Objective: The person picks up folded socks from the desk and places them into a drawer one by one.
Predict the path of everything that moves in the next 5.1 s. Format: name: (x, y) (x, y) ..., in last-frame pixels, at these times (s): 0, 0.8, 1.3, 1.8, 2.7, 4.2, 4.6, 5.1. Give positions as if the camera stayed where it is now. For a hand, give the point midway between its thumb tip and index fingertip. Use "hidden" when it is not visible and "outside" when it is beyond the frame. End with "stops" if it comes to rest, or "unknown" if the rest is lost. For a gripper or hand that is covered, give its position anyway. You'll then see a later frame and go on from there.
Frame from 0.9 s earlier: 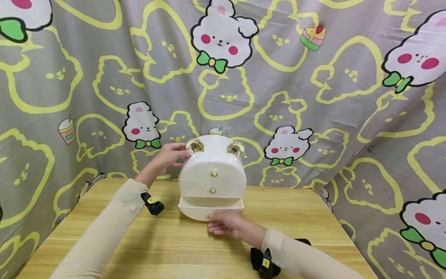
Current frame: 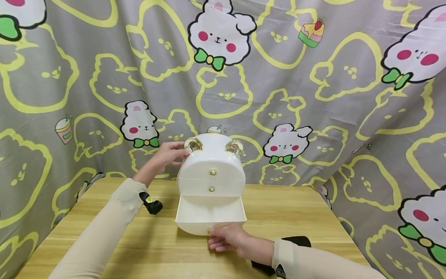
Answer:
folded black sock: (262, 266) (262, 266) (262, 266) (262, 266) (262, 266) (267, 260) (267, 262) (265, 252)
right hand: (209, 236) (209, 245) (209, 246) (211, 247) (254, 229) (261, 253) (264, 258) (266, 248)

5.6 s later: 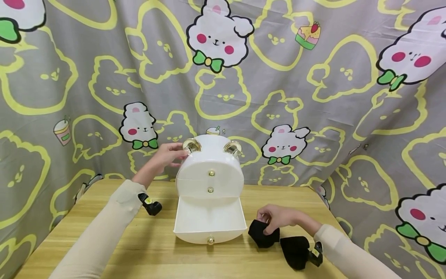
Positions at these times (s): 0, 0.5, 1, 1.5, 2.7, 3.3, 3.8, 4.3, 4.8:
folded black sock: (263, 233) (259, 211) (249, 200) (240, 202) (219, 213) (211, 215) (212, 220) (208, 222) (199, 223)
right hand: (264, 232) (260, 209) (248, 197) (239, 200) (218, 213) (211, 214) (210, 218) (207, 222) (197, 222)

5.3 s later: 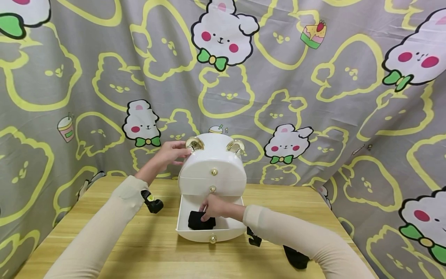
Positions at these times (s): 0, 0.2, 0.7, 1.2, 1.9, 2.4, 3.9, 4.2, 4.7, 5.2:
folded black sock: (297, 258) (297, 258) (297, 258) (297, 258) (297, 258) (297, 258) (299, 251) (298, 248) (290, 235) (284, 219)
right hand: (201, 221) (202, 220) (203, 218) (210, 217) (243, 209) (273, 214) (298, 246) (297, 243) (291, 230) (283, 214)

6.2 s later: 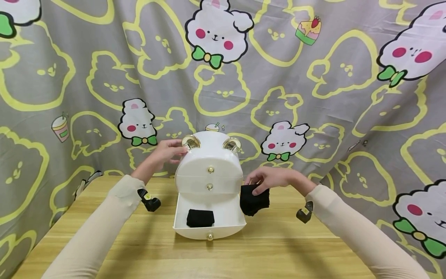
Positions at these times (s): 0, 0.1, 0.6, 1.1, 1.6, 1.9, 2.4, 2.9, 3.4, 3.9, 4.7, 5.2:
folded black sock: (254, 199) (250, 200) (234, 209) (228, 213) (226, 217) (225, 218) (222, 220) (218, 219) (220, 219) (223, 214) stops
right hand: (250, 194) (246, 194) (231, 201) (224, 208) (223, 213) (225, 213) (222, 215) (218, 216) (217, 215) (219, 208) (226, 223) (222, 252)

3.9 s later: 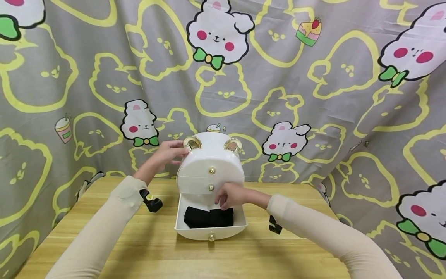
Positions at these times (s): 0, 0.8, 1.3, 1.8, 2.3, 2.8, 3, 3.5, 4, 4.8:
white drawer with gold knob: (210, 224) (210, 224) (210, 224) (210, 224) (211, 225) (209, 224) (209, 222) (210, 220) (210, 217) (210, 212)
right hand: (221, 209) (227, 224) (224, 253) (217, 251) (211, 244) (209, 241) (209, 239) (209, 236) (210, 229) (209, 222)

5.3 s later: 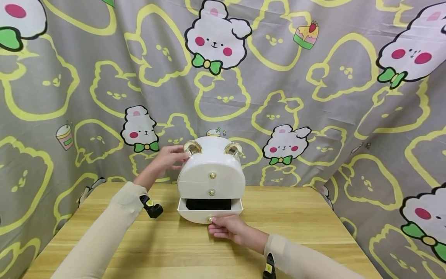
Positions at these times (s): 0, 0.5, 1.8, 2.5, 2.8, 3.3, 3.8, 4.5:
white drawer with gold knob: (210, 213) (210, 210) (210, 206) stops
right hand: (210, 223) (210, 219) (210, 213) stops

